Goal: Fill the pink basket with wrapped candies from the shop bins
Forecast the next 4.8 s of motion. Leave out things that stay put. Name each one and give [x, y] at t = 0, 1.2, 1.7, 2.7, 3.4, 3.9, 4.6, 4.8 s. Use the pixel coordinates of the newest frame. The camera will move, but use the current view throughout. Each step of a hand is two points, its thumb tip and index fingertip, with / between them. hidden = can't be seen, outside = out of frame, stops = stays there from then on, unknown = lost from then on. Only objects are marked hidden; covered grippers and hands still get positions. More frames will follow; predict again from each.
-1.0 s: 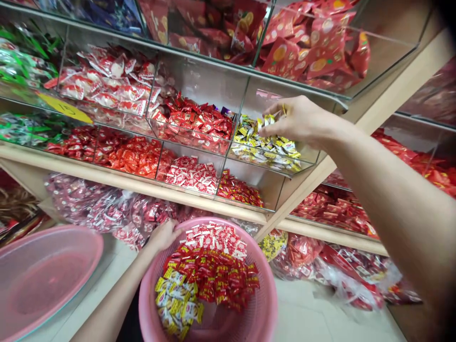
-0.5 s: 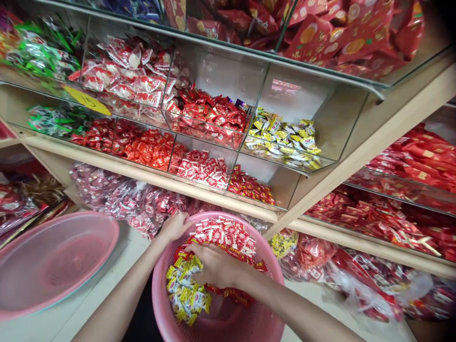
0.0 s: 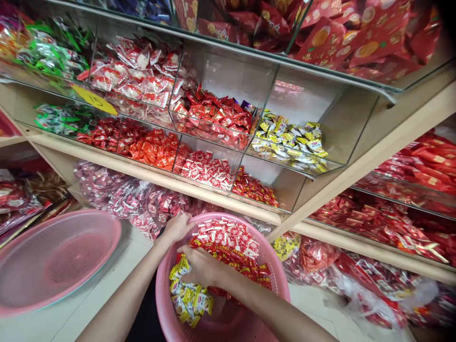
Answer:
round pink basket of candies: [222, 285] [223, 286] [222, 286] [218, 273] [219, 260] [219, 256] stops
handful of yellow and white candies: [182, 265] [178, 274] [198, 260] hidden hidden hidden hidden hidden
right hand: [182, 284]/[178, 252] [174, 290]/[172, 261] [197, 272]/[194, 250] [258, 188]/[252, 185] [309, 144]/[315, 143] [309, 147]/[312, 145] [301, 143]/[312, 145] [299, 150]/[309, 151]

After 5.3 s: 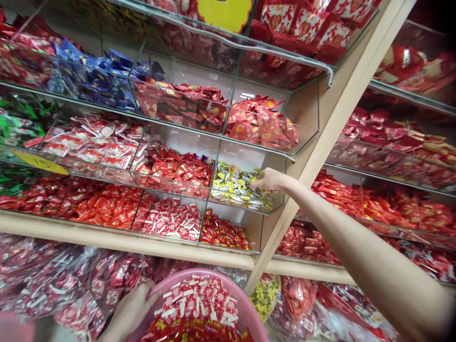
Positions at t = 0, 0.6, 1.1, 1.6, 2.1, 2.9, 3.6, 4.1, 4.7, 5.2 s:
round pink basket of candies: [192, 332] [194, 341] outside outside outside outside outside stops
handful of yellow and white candies: hidden hidden hidden [251, 188] [253, 188] [238, 230] outside outside outside outside
right hand: [250, 188]/[259, 191] [234, 196]/[250, 196] [237, 199]/[255, 195] [236, 201]/[252, 194] [240, 200]/[252, 194] [233, 246]/[239, 241] outside outside outside outside

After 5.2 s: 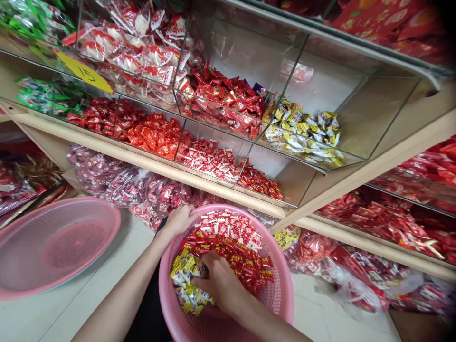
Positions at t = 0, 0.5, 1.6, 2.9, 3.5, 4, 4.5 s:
round pink basket of candies: [226, 278] [226, 278] [226, 277] [225, 279] [220, 271] [218, 256] [220, 251]
handful of yellow and white candies: [199, 270] [205, 262] hidden hidden hidden hidden hidden
right hand: [196, 281]/[201, 275] [198, 271]/[208, 268] [183, 249]/[185, 254] [198, 260]/[198, 259] [222, 237]/[214, 240] [319, 123]/[317, 124] [294, 135]/[302, 139]

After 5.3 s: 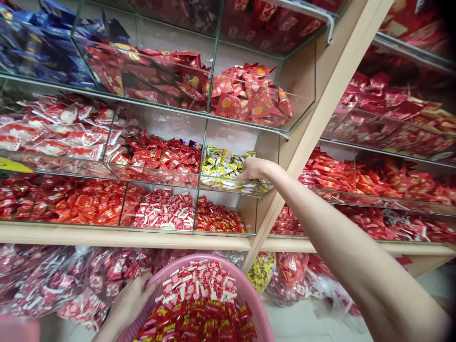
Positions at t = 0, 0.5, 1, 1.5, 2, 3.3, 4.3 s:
round pink basket of candies: [195, 325] [196, 322] [196, 318] [196, 313] [196, 310] [196, 304] [196, 324]
right hand: [234, 185]/[244, 178] [234, 186]/[247, 179] [248, 184]/[242, 179] [237, 178]/[243, 177] [245, 181]/[244, 179] [226, 176]/[232, 169] [227, 187]/[237, 179]

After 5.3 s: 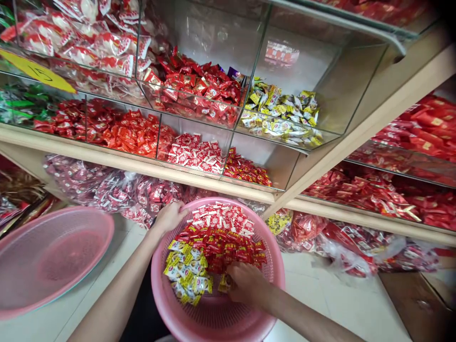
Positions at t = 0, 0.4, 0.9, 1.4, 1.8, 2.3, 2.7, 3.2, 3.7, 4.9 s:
round pink basket of candies: [217, 273] [217, 274] [217, 274] [217, 275] [217, 275] [217, 275] [217, 274] [215, 271] [214, 253] [217, 239]
handful of yellow and white candies: [224, 283] [219, 285] [219, 286] [212, 293] [205, 300] [205, 301] [203, 299] [207, 302] hidden hidden
right hand: [233, 295]/[230, 285] [226, 298]/[225, 284] [221, 305]/[223, 298] unknown

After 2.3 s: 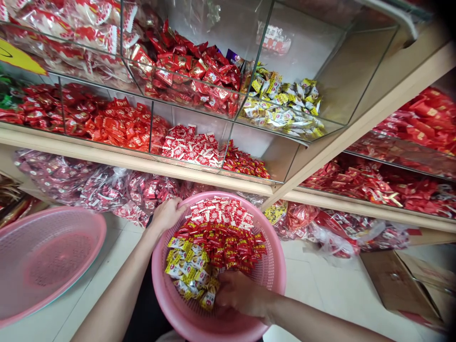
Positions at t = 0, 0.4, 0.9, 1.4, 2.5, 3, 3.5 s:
round pink basket of candies: [218, 268] [218, 267] [216, 264] [214, 246] [216, 232] [216, 229] [215, 225]
right hand: [221, 307]/[216, 295] [219, 312]/[219, 301] [240, 277]/[232, 275] [290, 102]/[286, 99] [273, 104]/[263, 95] [266, 103]/[255, 95] [261, 106]/[253, 99]

